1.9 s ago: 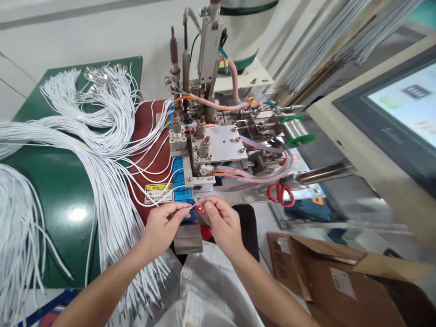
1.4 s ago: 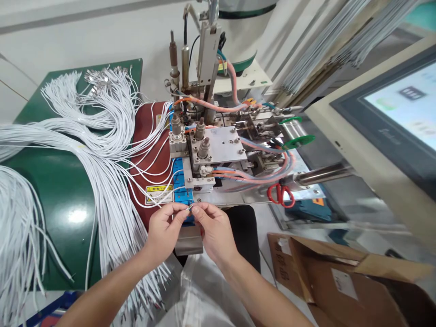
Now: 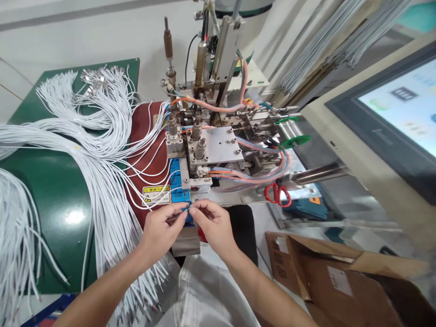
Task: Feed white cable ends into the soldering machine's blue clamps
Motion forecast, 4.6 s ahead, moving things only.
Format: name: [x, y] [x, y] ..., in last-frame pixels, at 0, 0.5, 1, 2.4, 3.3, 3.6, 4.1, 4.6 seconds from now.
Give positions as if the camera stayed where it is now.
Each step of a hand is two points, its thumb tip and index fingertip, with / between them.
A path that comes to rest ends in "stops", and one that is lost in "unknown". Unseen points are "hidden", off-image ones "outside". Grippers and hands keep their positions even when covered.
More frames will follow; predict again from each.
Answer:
white cable: [149, 209] [148, 208] [142, 208] [146, 202] [149, 199] stops
white cable: hidden hidden hidden hidden [147, 218] [147, 215] [148, 213] [140, 224]
left hand: [185, 213]/[188, 205] [185, 213]/[188, 206] [176, 210]/[183, 210] [171, 220]/[175, 216] [187, 223]/[197, 207] [186, 217]/[191, 216] [186, 215]/[187, 217] [185, 229]/[188, 236]
right hand: [192, 208]/[192, 211] [193, 209]/[193, 215] [197, 207]/[196, 213] [218, 193]/[214, 206] [206, 211]/[198, 211] [199, 215]/[195, 215] [193, 213]/[192, 218] [193, 225]/[193, 233]

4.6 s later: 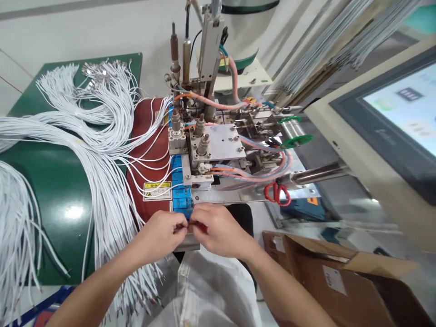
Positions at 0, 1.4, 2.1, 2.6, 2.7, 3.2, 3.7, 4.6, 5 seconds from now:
white cable: [142, 218] [138, 211] [139, 211] [138, 212] [137, 212] [152, 204] stops
white cable: hidden hidden hidden hidden hidden [167, 257] [147, 214] [144, 215] [143, 216]
left hand: [186, 224]/[189, 231] [176, 207]/[182, 206] [171, 205]/[179, 205] [171, 208]/[178, 207] [171, 210]/[178, 203] [166, 249]/[162, 256] [184, 217]/[196, 209] [184, 213]/[188, 214] [183, 214]/[187, 216]
right hand: [194, 221]/[194, 229] [198, 204]/[197, 209] [196, 201]/[198, 208] [197, 195]/[201, 209] [203, 193]/[202, 205] [218, 197]/[212, 210] [200, 213]/[196, 217] [195, 211]/[190, 216] [193, 211]/[190, 216]

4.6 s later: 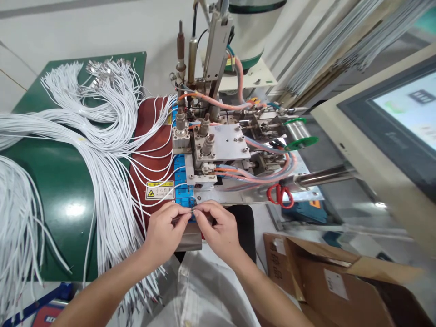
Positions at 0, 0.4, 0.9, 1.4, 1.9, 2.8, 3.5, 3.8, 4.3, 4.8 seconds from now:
white cable: [147, 213] [146, 214] [147, 213] [145, 218] [147, 212] [143, 210] [140, 210] [154, 199] stops
left hand: [187, 213]/[191, 214] [186, 214]/[190, 215] [185, 212]/[186, 212] [184, 216]/[188, 220] [188, 211]/[188, 204] [177, 203]/[182, 205] [176, 208]/[181, 207] [165, 233]/[167, 235] [155, 233]/[156, 240] [153, 234]/[147, 236]
right hand: [198, 211]/[193, 215] [196, 210]/[193, 215] [194, 209]/[190, 213] [193, 213]/[192, 219] [194, 208]/[192, 210] [199, 203]/[199, 208] [200, 195]/[203, 208] [222, 195]/[216, 207] [223, 201]/[216, 214] [227, 204]/[221, 218]

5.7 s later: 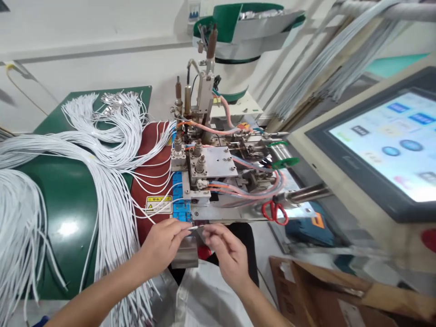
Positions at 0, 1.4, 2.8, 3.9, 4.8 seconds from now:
white cable: [189, 228] [153, 217] [147, 221] [150, 217] [143, 220]
left hand: [187, 230]/[194, 228] [188, 223]/[192, 226] [184, 225]/[189, 227] [187, 222]/[189, 217] [173, 217]/[181, 216]
right hand: [213, 235]/[204, 230] [197, 221]/[193, 224] [193, 220]/[193, 230] [194, 221]/[192, 225] unknown

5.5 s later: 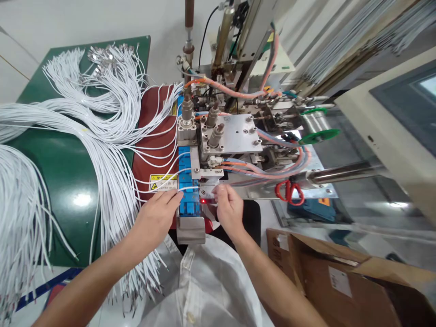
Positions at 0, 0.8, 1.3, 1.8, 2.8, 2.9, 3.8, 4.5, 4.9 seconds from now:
white cable: [144, 201] [159, 193] stops
white cable: hidden [152, 202] [153, 204] [154, 205] [151, 205] [149, 209] [149, 205] [142, 207] [142, 207]
left hand: [174, 206]/[183, 195] [187, 210]/[193, 212] [195, 210]/[200, 207] [193, 207]/[197, 210] [191, 210]/[197, 209] [192, 213]/[200, 216] [193, 203]/[195, 197] [177, 198]/[185, 198] [177, 197]/[186, 198]
right hand: [220, 186]/[213, 195] [217, 211]/[208, 207] [209, 206]/[205, 206] [202, 204]/[200, 209] [202, 205]/[201, 210] [201, 209]/[202, 215] [200, 200]/[199, 203] [203, 197]/[201, 202] [202, 189]/[203, 202]

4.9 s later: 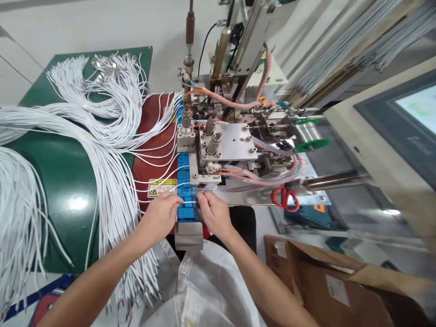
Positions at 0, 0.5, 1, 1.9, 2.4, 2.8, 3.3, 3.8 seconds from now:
white cable: [142, 212] [143, 200] [159, 199] stops
right hand: [201, 194]/[202, 207] [214, 191]/[210, 203] [228, 199]/[220, 212] [211, 215]/[205, 215] [207, 211]/[204, 211] [207, 208]/[204, 213] [204, 207]/[202, 210] [201, 206]/[200, 215]

